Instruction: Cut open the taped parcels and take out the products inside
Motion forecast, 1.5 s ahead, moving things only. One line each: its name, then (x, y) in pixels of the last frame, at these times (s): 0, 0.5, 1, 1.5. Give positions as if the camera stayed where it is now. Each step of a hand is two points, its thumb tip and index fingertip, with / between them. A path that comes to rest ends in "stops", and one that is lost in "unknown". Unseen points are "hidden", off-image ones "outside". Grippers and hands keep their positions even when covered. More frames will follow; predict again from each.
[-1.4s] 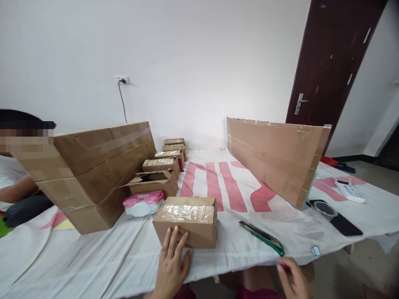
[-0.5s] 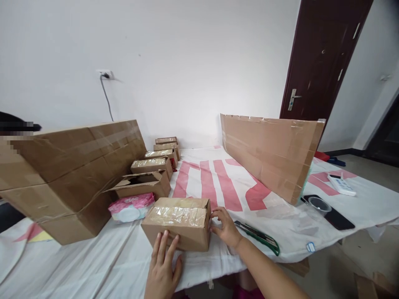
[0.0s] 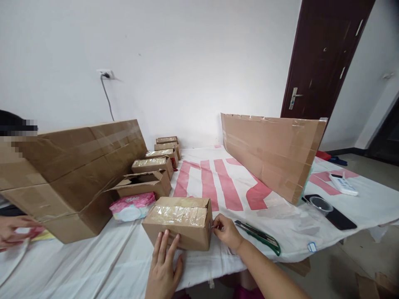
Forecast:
small blue and white sticker: hidden hidden (211, 226) (212, 289)
left hand: (178, 253)/(178, 236) (178, 253)/(178, 235) (178, 254)/(178, 235) (207, 271)/(215, 272)
right hand: (214, 231)/(215, 227) (210, 227)/(213, 228) (210, 226)/(217, 225) (217, 296)/(211, 291)

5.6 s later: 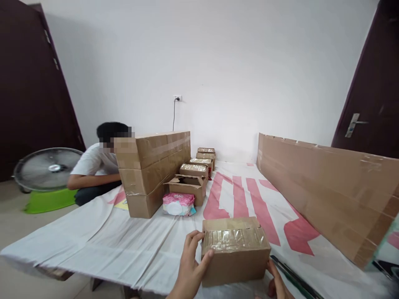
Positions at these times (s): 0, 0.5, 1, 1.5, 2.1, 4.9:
green utility knife: (295, 281) (297, 272) (298, 267) (250, 224) (225, 225) (300, 291)
left hand: (210, 249)/(207, 238) (206, 239)/(211, 242) (205, 238)/(212, 238) (206, 237)/(212, 236) (206, 240)/(212, 238) (217, 274)/(207, 221)

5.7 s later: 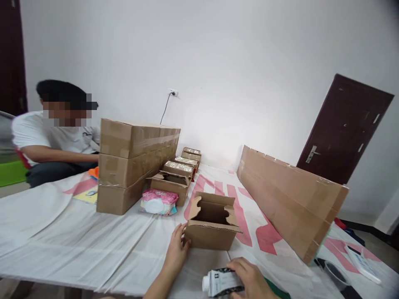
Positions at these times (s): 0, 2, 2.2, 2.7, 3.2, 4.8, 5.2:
small taped cardboard box: (212, 223) (214, 222) (214, 222) (214, 222) (214, 216) (206, 234) (209, 225)
green and white drink carton: (224, 282) (213, 277) (211, 275) (210, 271) (208, 239) (195, 265) (195, 267)
left hand: (188, 239)/(187, 225) (108, 206)/(103, 204) (139, 217)/(137, 214) (197, 285)/(206, 247) (199, 248)/(201, 228) (187, 266)/(180, 246) (186, 255)/(184, 231)
right hand: (238, 298)/(224, 271) (219, 280)/(219, 260) (220, 282)/(219, 259) (221, 280)/(223, 255) (216, 250)/(221, 230) unknown

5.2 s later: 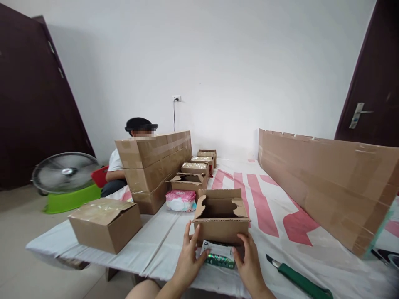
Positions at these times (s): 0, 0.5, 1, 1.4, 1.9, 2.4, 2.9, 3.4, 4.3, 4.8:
small taped cardboard box: (222, 218) (220, 216) (216, 213) (213, 210) (206, 209) stops
green utility knife: (300, 280) (300, 280) (300, 280) (300, 280) (276, 253) (256, 232) (217, 220) (213, 218) (215, 217) (225, 224)
left hand: (204, 246)/(200, 225) (204, 230)/(201, 209) (202, 218)/(200, 204) (199, 204)/(199, 192) (193, 203)/(199, 202) (194, 205)/(201, 199) (195, 204)/(198, 201) (195, 203)/(199, 201) (196, 209)/(200, 198) (196, 209)/(200, 196)

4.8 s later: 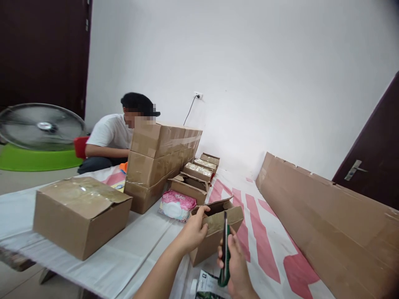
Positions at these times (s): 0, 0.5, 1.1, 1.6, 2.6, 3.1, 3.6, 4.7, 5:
green utility knife: (225, 252) (213, 215) (220, 235) (219, 236) (218, 240) (220, 239) hidden (247, 208) (255, 208)
left hand: (204, 225)/(210, 211) (208, 219)/(211, 217) (204, 224)/(211, 212) (208, 229)/(215, 212) (208, 228)/(214, 212) (208, 226)/(214, 211) (210, 227)/(216, 219) (215, 231)/(221, 221) (212, 231)/(220, 222)
right hand: (229, 234)/(227, 226) (216, 220)/(215, 207) (221, 242)/(220, 225) (222, 244)/(222, 226) (219, 251)/(219, 232) (219, 245)/(219, 231) unknown

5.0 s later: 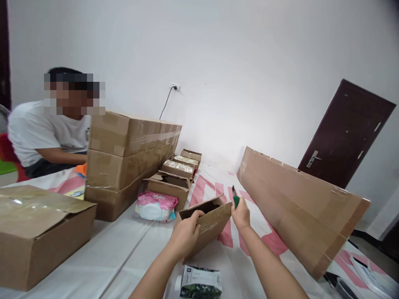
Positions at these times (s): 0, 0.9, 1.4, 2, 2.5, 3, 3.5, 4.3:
small taped cardboard box: (204, 224) (212, 231) (214, 230) (220, 242) (220, 241) (217, 238) stops
green utility knife: (236, 199) outside outside (300, 287) (265, 240) (256, 281) (266, 286) (266, 286)
green and white drink carton: (201, 282) (201, 282) (201, 282) (201, 282) (201, 282) (201, 282) (203, 286) (226, 222)
left hand: (195, 226)/(203, 217) (200, 229)/(206, 224) (209, 236)/(207, 241) (203, 240)/(204, 223) (202, 242)/(205, 222) (203, 264)/(207, 228) (184, 289)/(184, 264) (206, 224)/(206, 212)
right hand: (236, 204)/(237, 202) outside unknown

